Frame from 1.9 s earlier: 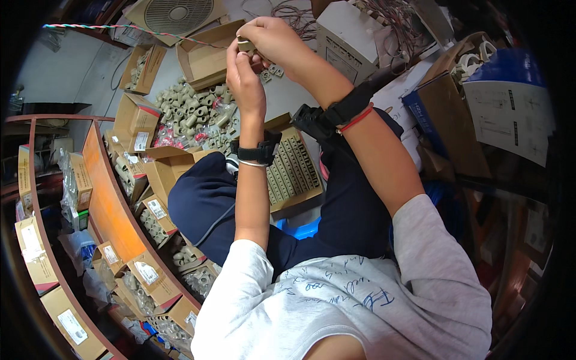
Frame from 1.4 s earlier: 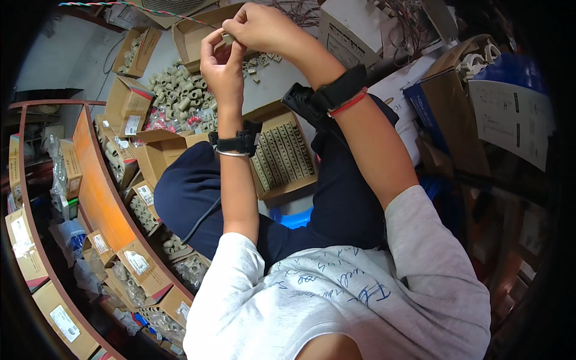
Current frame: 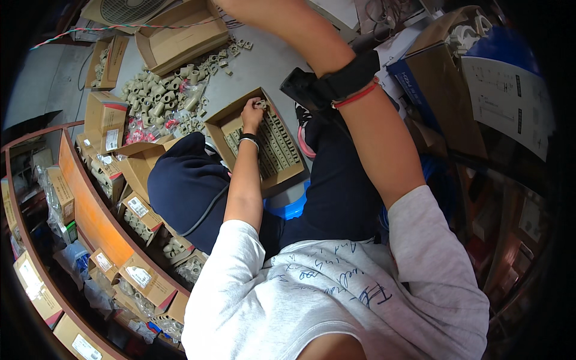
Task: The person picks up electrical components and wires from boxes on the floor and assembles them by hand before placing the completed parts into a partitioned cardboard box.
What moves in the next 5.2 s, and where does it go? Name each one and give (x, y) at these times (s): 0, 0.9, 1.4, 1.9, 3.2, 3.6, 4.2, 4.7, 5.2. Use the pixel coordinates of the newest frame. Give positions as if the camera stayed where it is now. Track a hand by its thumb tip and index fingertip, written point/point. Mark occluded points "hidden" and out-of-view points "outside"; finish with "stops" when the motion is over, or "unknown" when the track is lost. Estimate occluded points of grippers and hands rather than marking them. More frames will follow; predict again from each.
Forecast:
left hand: (257, 104)/(258, 99) (268, 110)/(263, 102) (272, 115)/(270, 107) (272, 111)/(269, 104) (209, 133)/(205, 124) (206, 128)/(185, 126) (206, 125)/(191, 123) (204, 125)/(195, 123) (192, 117)/(188, 117)
right hand: outside outside/(228, 4) outside/(232, 3) (216, 1)/(226, 5) (141, 58)/(149, 53) (140, 72)/(144, 67) (155, 99)/(157, 92) (163, 102)/(163, 96) (155, 78)/(165, 73)

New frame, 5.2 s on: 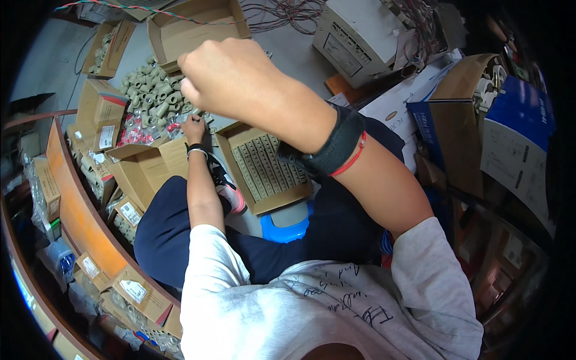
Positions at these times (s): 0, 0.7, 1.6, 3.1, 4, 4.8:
handful of beige plastic pipe clips: (195, 117) (168, 41) (151, 49) (140, 57) (160, 47) (139, 52)
left hand: (202, 119)/(198, 118) (143, 47)/(152, 40) (134, 41)/(154, 29) (122, 51)/(131, 45) (179, 37)/(175, 36) (153, 33)/(152, 35)
right hand: (196, 81)/(207, 77) outside (160, 21)/(176, 18) (155, 27)/(165, 18) (184, 14)/(174, 25) (215, 17)/outside

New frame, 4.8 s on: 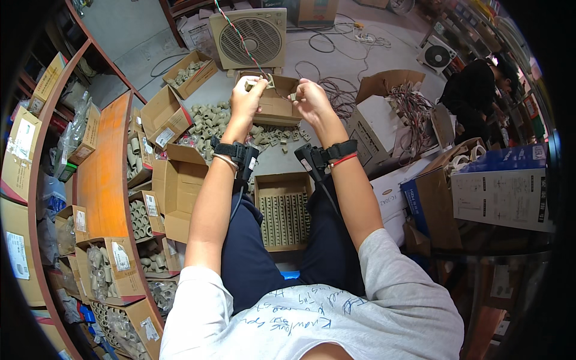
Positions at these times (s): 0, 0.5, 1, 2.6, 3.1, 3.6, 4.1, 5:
handful of beige plastic pipe clips: (251, 86) (257, 87) (262, 87) (268, 88) (269, 84) (269, 85) (267, 86) (275, 99)
left hand: (266, 81)/(262, 82) (274, 82)/(271, 83) (279, 82)/(278, 83) (284, 81)/(283, 86) stops
right hand: (298, 91)/(299, 77) (298, 75)/(298, 76) (292, 72)/(292, 70) (292, 78)/(293, 71) (288, 79)/(290, 72) (290, 79)/(287, 74) (288, 78)/(286, 75) (285, 77)/(284, 72)

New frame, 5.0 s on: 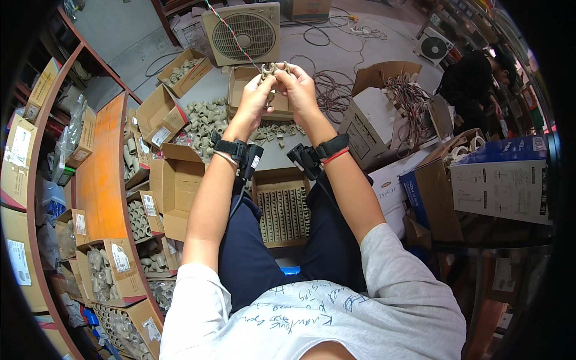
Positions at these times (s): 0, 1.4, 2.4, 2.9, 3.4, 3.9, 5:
joined pair of beige pipe clips: (275, 69) (279, 71) (282, 82) (285, 75) (282, 76) (279, 76) (281, 90)
left hand: (275, 76)/(277, 80) (277, 77)/(280, 79) (279, 88)/(280, 92) (278, 79)/(279, 84) (278, 79)/(278, 84) (278, 79)/(278, 83) (276, 91)/(274, 93)
right hand: (277, 70)/(277, 66) (279, 72)/(276, 75) (285, 78)/(284, 80) (291, 69)/(286, 71) (288, 71)/(286, 75) (287, 71)/(284, 75) (287, 88)/(287, 90)

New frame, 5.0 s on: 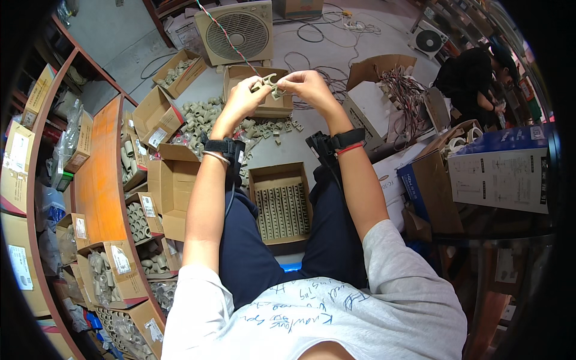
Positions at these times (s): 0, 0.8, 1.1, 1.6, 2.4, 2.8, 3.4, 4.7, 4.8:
handful of beige plastic pipe clips: (256, 86) (253, 88) (252, 86) (223, 88) hidden hidden hidden hidden (215, 97)
joined pair of beige pipe clips: (274, 86) (271, 87) (274, 83) (268, 108) (264, 179) hidden hidden hidden hidden
left hand: (269, 88)/(267, 90) (267, 88)/(264, 89) (268, 86)/(268, 85) (228, 72)/(228, 70) (205, 69)/(209, 68) stops
right hand: (280, 84)/(280, 86) (276, 87)/(277, 88) (280, 82)/(281, 84) (272, 107)/(277, 107) (265, 186)/(267, 181) (263, 186)/(263, 184) (266, 185)/(264, 185) (268, 177)/(265, 178) (270, 173)/(267, 175)

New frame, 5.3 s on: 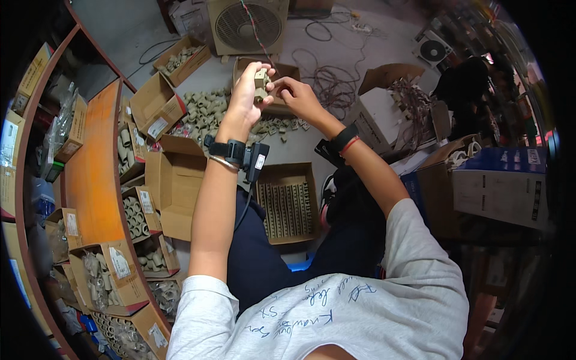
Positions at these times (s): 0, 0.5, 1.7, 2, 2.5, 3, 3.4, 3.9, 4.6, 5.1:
handful of beige plastic pipe clips: (261, 86) (276, 90) (281, 86) (284, 89) (278, 88) (277, 88) (279, 88) (274, 77) (272, 75) (279, 75)
left hand: (257, 63)/(267, 67) (267, 71)/(279, 77) (275, 75)/(282, 76) (283, 76)/(286, 70) (287, 90)/(281, 82) (280, 92)/(275, 75) (293, 89)/(284, 76) (296, 83)/(284, 68) (280, 73)/(276, 69) (278, 71)/(278, 70)
right hand: (283, 91)/(275, 86) (279, 96)/(277, 77) (296, 65)/(298, 69) (297, 71)/(297, 71) (289, 80)/(283, 78) (282, 85)/(281, 76) (289, 78)/(287, 72) (300, 70)/(296, 66) (299, 73)/(293, 68) (293, 75)/(291, 64)

